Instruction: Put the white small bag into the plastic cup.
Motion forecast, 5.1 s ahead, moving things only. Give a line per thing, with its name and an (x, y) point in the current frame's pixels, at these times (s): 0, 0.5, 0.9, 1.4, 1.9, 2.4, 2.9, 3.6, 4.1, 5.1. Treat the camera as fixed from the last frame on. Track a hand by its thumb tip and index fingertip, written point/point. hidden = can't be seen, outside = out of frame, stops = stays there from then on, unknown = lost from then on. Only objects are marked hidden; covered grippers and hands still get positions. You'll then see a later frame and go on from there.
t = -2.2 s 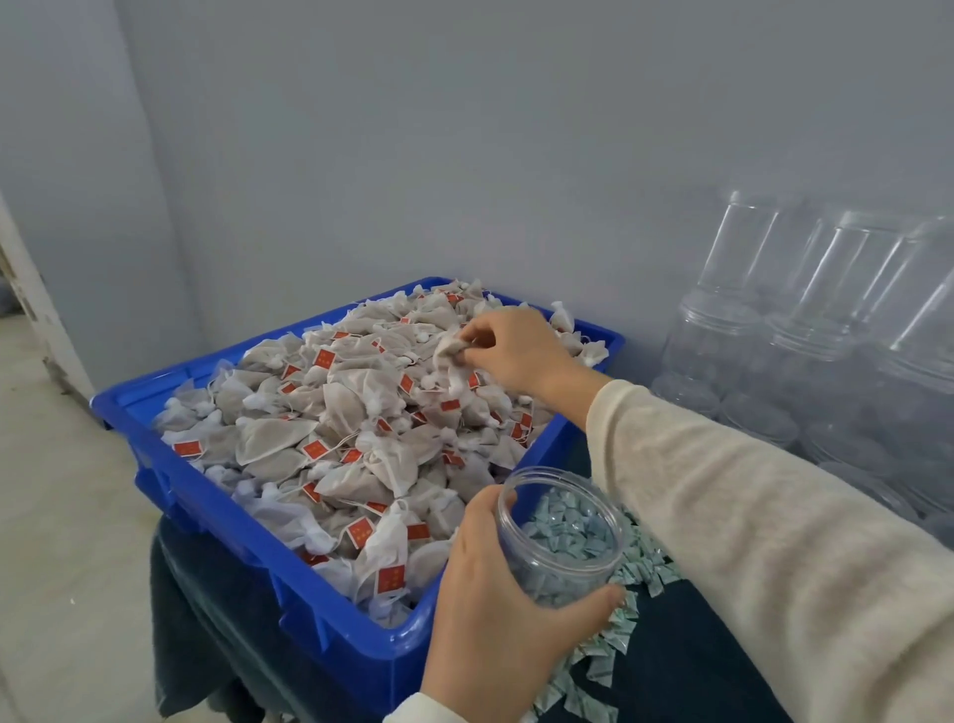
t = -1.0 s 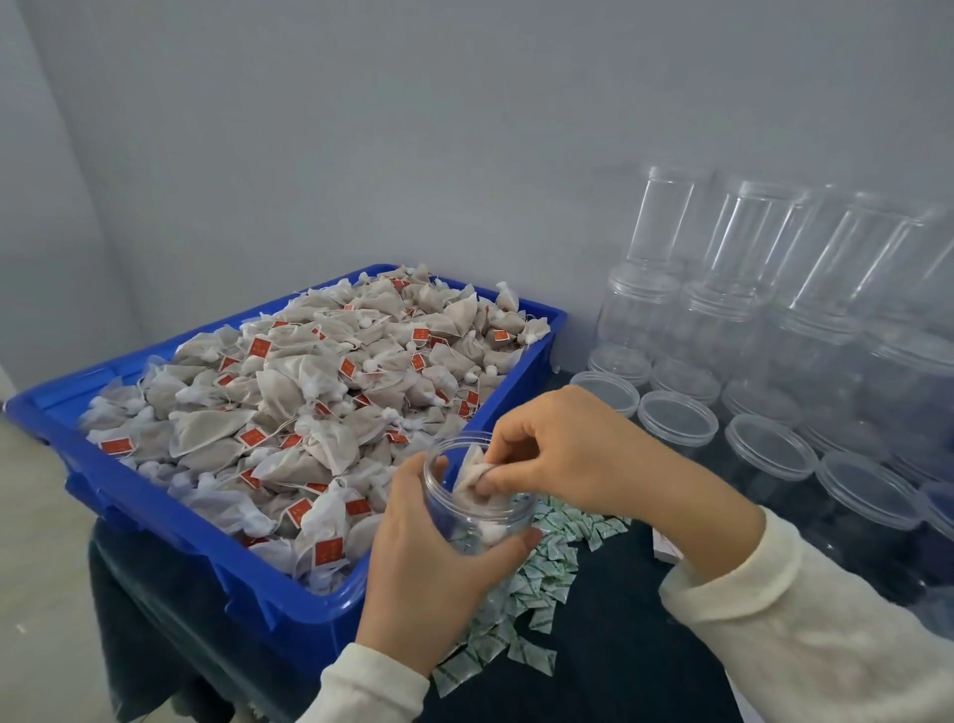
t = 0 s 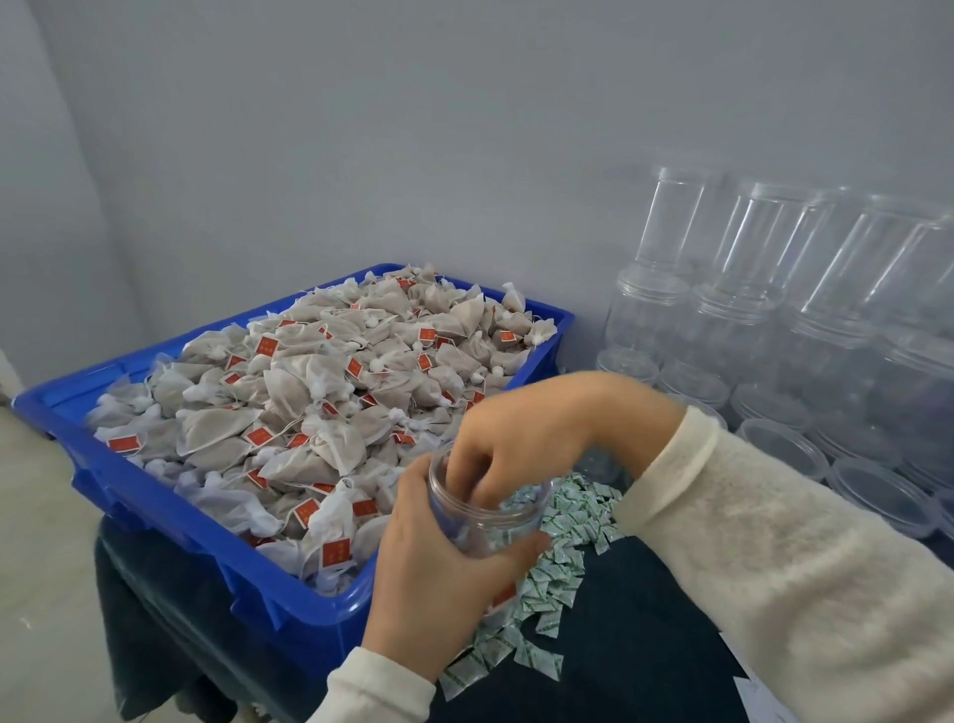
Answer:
clear plastic cup: (486, 529) (476, 510) (477, 507) (478, 509) (483, 515) (485, 519) (483, 528) (479, 511) stops
white tea bag with red tag: (495, 578) (476, 551) (473, 549) (474, 546) (476, 548) hidden hidden hidden hidden hidden
white tea bag with red tag: hidden hidden (382, 426) (442, 364) (484, 436) (473, 488) (472, 510) (471, 544) stops
white tea bag with red tag: hidden hidden hidden hidden hidden hidden hidden hidden (403, 393) (452, 342)
left hand: (561, 556)/(480, 455) (553, 548)/(457, 443) (551, 547)/(461, 443) (556, 554)/(464, 446) (557, 551)/(462, 448) (557, 557)/(471, 456) (550, 571)/(465, 445) (551, 560)/(462, 449) stops
right hand: (469, 499)/(451, 518) (396, 406)/(381, 380) (375, 436)/(363, 408) (432, 359)/(435, 358) (487, 451)/(502, 430) (478, 474)/(481, 474) (474, 506)/(469, 501) (414, 352)/(420, 357) (382, 409)/(400, 383) (446, 344)/(431, 308)

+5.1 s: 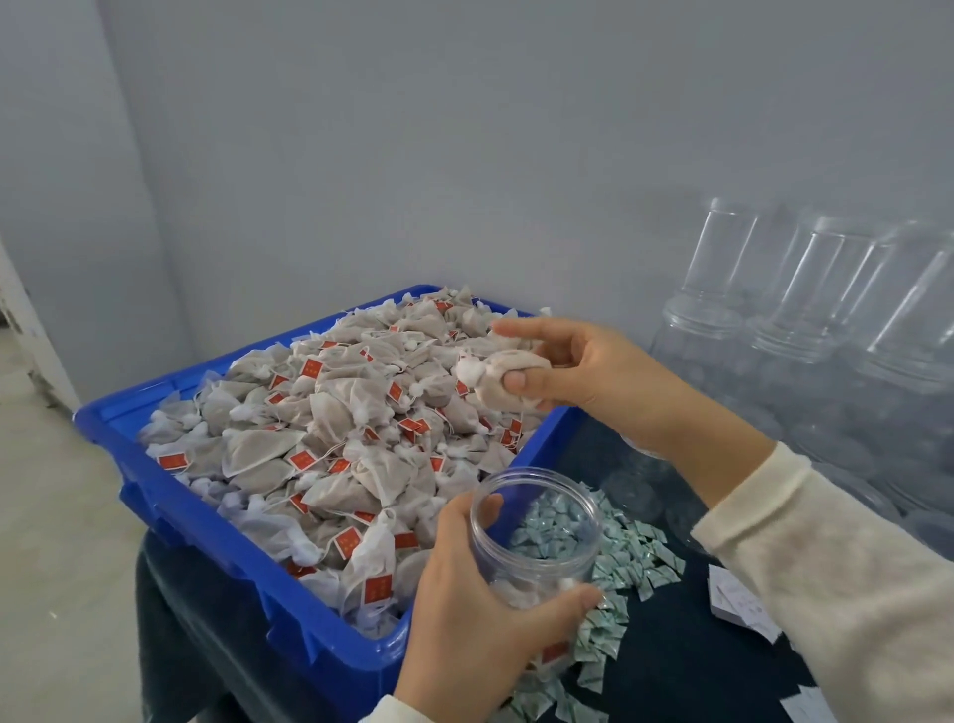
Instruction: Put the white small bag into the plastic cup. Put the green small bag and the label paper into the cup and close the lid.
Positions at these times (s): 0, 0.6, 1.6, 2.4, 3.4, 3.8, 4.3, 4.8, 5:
clear plastic cup: (532, 558) (538, 564) (532, 571) (536, 553) (537, 557) (542, 562) (541, 570) (541, 574) (546, 577)
white tea bag with red tag: (508, 379) (517, 510) hidden (531, 582) (530, 585) (532, 588) hidden hidden hidden
white tea bag with red tag: hidden hidden hidden hidden (498, 383) (563, 382) (547, 520) (530, 587) (534, 593)
left hand: (617, 620)/(509, 490) (613, 617)/(525, 499) (615, 618)/(516, 492) (611, 617)/(513, 486) (620, 627)/(514, 489) (629, 628)/(520, 498) (620, 618)/(530, 504) stops
right hand: (503, 382)/(486, 342) (499, 514)/(514, 499) (508, 547)/(516, 564) (497, 445)/(510, 445) (486, 386)/(504, 375) (551, 374)/(555, 335) (527, 499)/(530, 484) (550, 540)/(521, 567) (549, 554)/(556, 576)

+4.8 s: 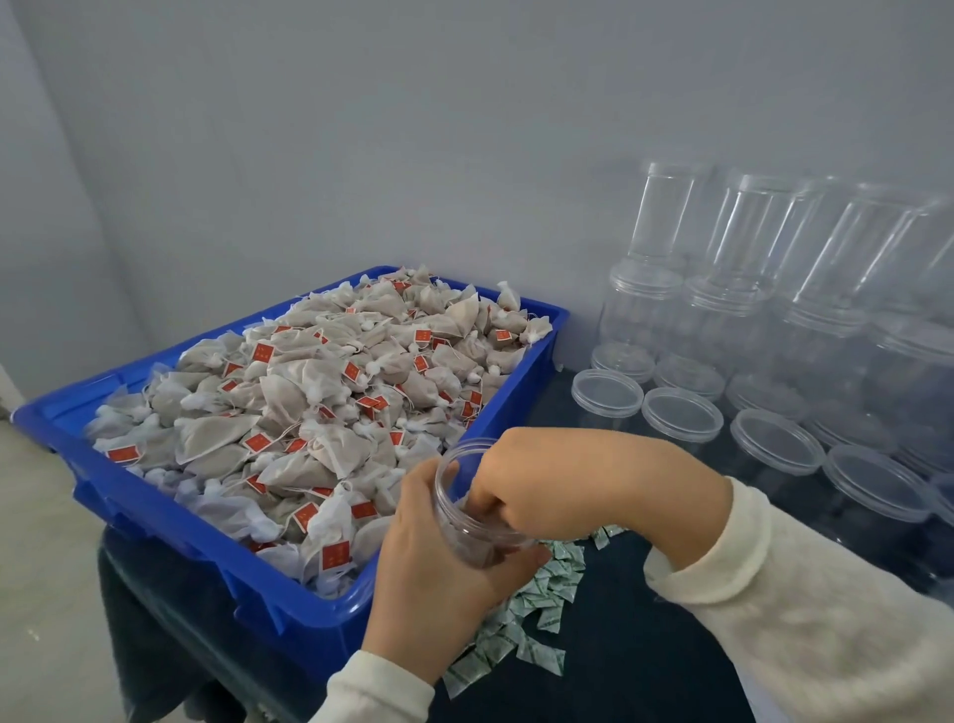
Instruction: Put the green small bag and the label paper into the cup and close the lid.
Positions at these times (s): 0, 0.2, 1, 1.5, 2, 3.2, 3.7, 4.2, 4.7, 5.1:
clear plastic cup: (484, 525) (488, 526) (490, 518) (493, 524) (519, 524) (654, 564) (727, 614) (706, 606) stops
white tea bag with red tag: (480, 540) (483, 544) (492, 523) (494, 527) (520, 531) (650, 559) (725, 612) (708, 605) stops
small green sachet: hidden hidden hidden (542, 577) (616, 455) (641, 586) (719, 635) (702, 628) stops
white paper label: hidden hidden (690, 533) (690, 533) (690, 533) (690, 533) (690, 533) (690, 533) (695, 524) (720, 519)
left hand: (553, 569)/(472, 459) (557, 569)/(472, 462) (555, 568)/(462, 454) (553, 578)/(475, 465) (586, 588)/(503, 471) (723, 652)/(631, 507) (806, 710)/(714, 556) (778, 699)/(687, 551) stops
right hand: (496, 494)/(473, 523) (496, 508)/(503, 527) (542, 571)/(547, 553) (540, 569)/(539, 567) (627, 457)/(628, 450) (788, 477)/(775, 469) (702, 539)/(712, 522) (682, 536)/(696, 520) (689, 529)/(697, 491) (709, 510)/(729, 536)

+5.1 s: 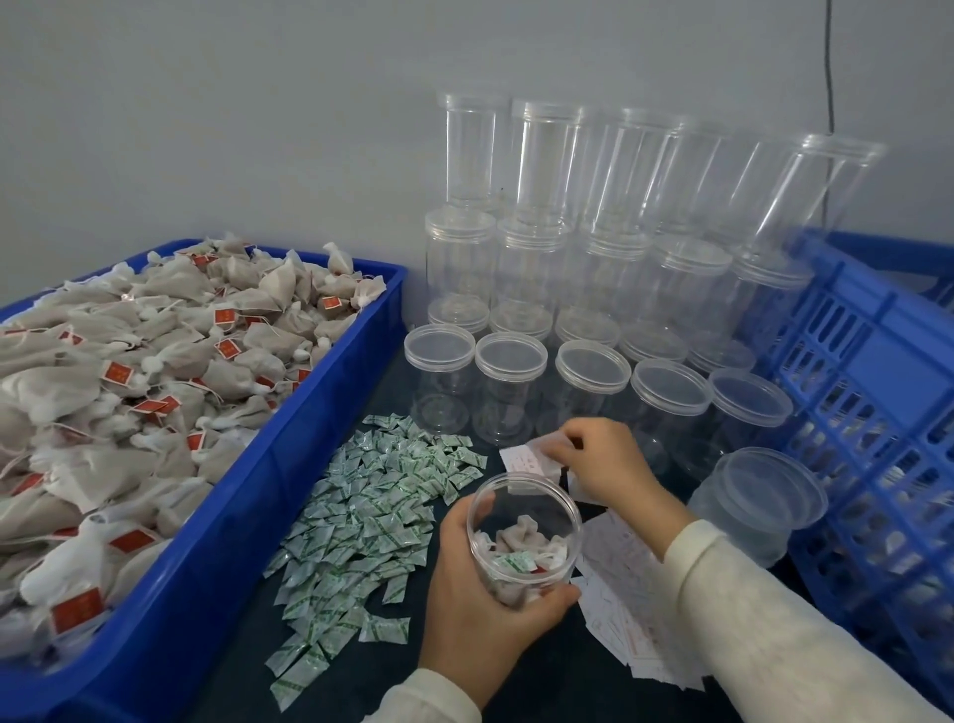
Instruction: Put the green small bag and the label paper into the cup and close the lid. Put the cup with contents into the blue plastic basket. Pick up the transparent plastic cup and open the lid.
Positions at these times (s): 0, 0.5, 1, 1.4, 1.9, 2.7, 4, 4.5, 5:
clear plastic cup: (523, 540) (524, 544) (519, 542) (515, 543) (506, 544) (905, 266) hidden hidden hidden
white tea bag with red tag: (523, 540) (524, 545) hidden hidden hidden (859, 248) hidden hidden hidden
white paper label: (546, 450) (547, 466) (516, 541) (512, 553) (511, 548) hidden hidden hidden hidden
left hand: (581, 606)/(505, 496) (583, 603)/(506, 495) (579, 599)/(508, 495) (581, 599)/(503, 497) (583, 600)/(501, 495) (606, 568)/(552, 482) (578, 572)/(554, 526) (586, 569)/(558, 520) (568, 547)/(543, 501)
right hand: (542, 443)/(559, 463) (536, 458)/(550, 469) (510, 517)/(518, 533) (507, 526)/(529, 521) (460, 572)/(471, 436) (890, 171)/(880, 146) unknown

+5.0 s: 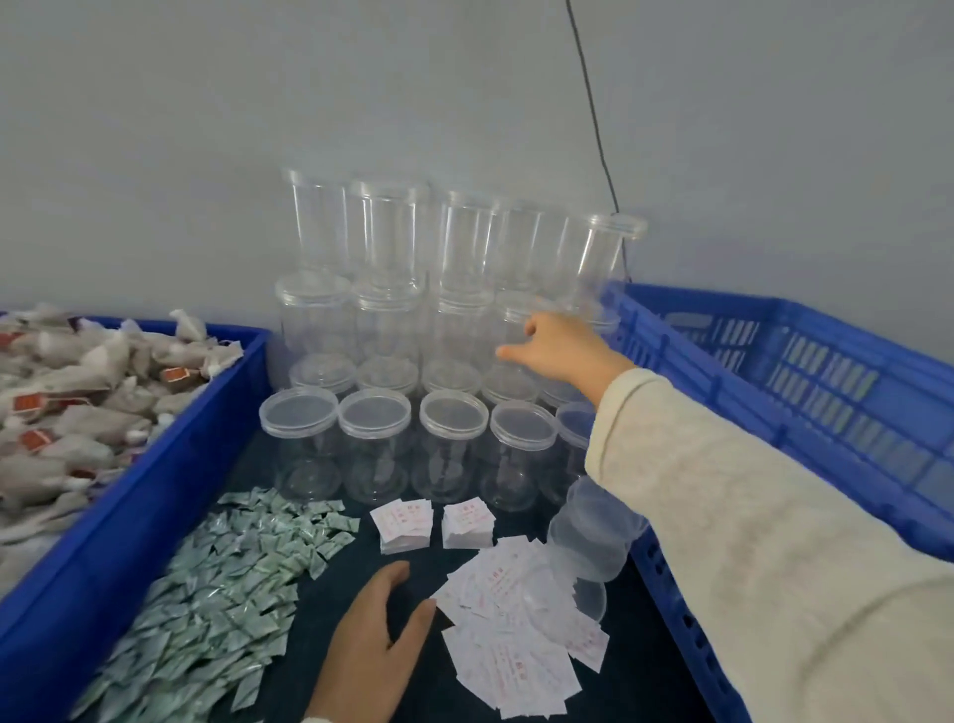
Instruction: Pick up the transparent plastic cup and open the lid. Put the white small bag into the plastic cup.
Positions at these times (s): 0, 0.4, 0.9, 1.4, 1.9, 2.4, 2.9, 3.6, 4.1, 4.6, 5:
clear plastic cup: (516, 468) (511, 467) (507, 399) (387, 570) (368, 580) (342, 614) (363, 610) (328, 620) (303, 635) (283, 620) (111, 615)
round clear plastic lid: (523, 425) (514, 422) (508, 333) (400, 515) (390, 533) (381, 606) (420, 603) (501, 469) (496, 480) stops
left hand: (432, 600)/(409, 556) (406, 603)/(388, 559) (460, 561)/(406, 491) (400, 570)/(344, 527) (385, 559)/(334, 517) (364, 713)/(361, 561) (375, 697)/(354, 568) (363, 684)/(296, 548) outside/(261, 565) (349, 694)/(247, 557) (222, 664)/(68, 550)
right hand: (494, 353)/(522, 352) (489, 454)/(522, 407) (460, 363)/(521, 298) (355, 536)/(408, 486) (347, 561)/(385, 503) (368, 620)/(402, 471) (408, 670)/(372, 530) (475, 473)/(520, 459) (482, 484)/(509, 498) (502, 446)/(519, 457) (303, 391)/(346, 412)

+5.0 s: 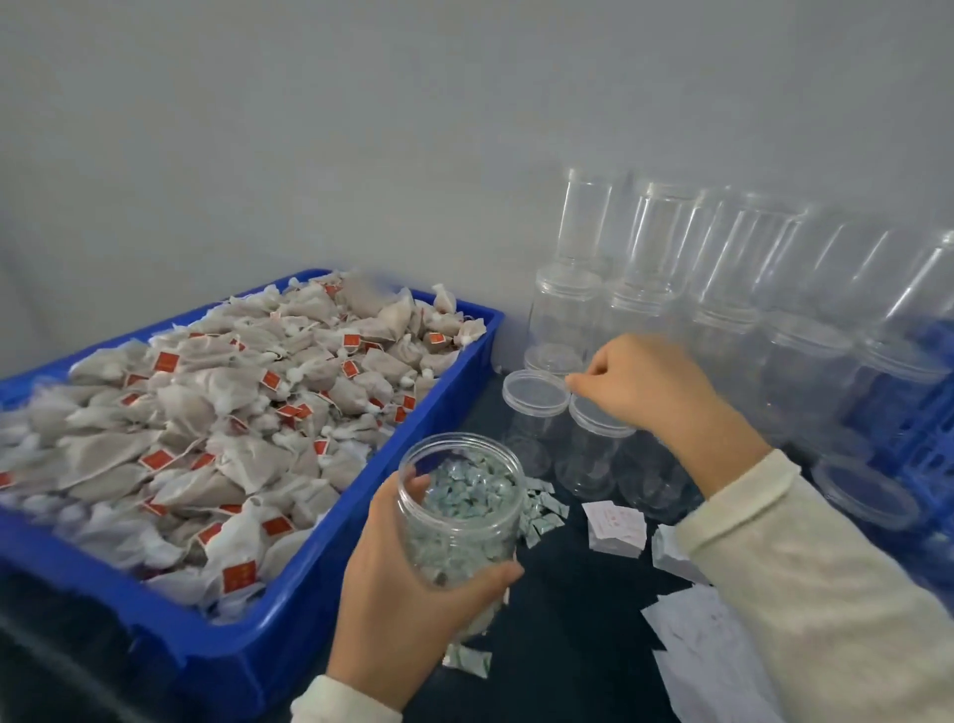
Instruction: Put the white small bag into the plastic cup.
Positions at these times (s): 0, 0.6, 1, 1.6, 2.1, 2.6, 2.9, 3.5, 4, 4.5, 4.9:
clear plastic cup: (458, 525) (342, 489) (353, 493) (357, 491) (385, 516) (394, 524) (392, 520) (370, 501) (395, 510) (375, 502) (381, 523)
white tea bag with red tag: hidden hidden hidden (359, 378) (376, 422) (393, 549) (394, 554) (350, 528) (376, 538) (353, 531) (362, 539)
white tea bag with red tag: hidden hidden hidden hidden hidden hidden hidden hidden (354, 406) (382, 308) (366, 422)
left hand: (533, 599)/(435, 464) (433, 514)/(342, 405) (410, 526)/(336, 429) (421, 534)/(333, 424) (455, 552)/(382, 436) (462, 585)/(384, 435) (459, 579)/(384, 433) (432, 547)/(348, 427) (423, 496)/(364, 429) (441, 551)/(368, 436) (448, 550)/(382, 447)
right hand: (570, 377)/(609, 406) (353, 397)/(356, 398) (332, 404)/(351, 393) (352, 386)/(357, 383) (371, 435)/(374, 416) (387, 512)/(389, 524) (380, 509)/(382, 523) (359, 403)/(340, 383) (353, 416)/(346, 405) (366, 312)/(375, 293) (345, 445)/(355, 417)

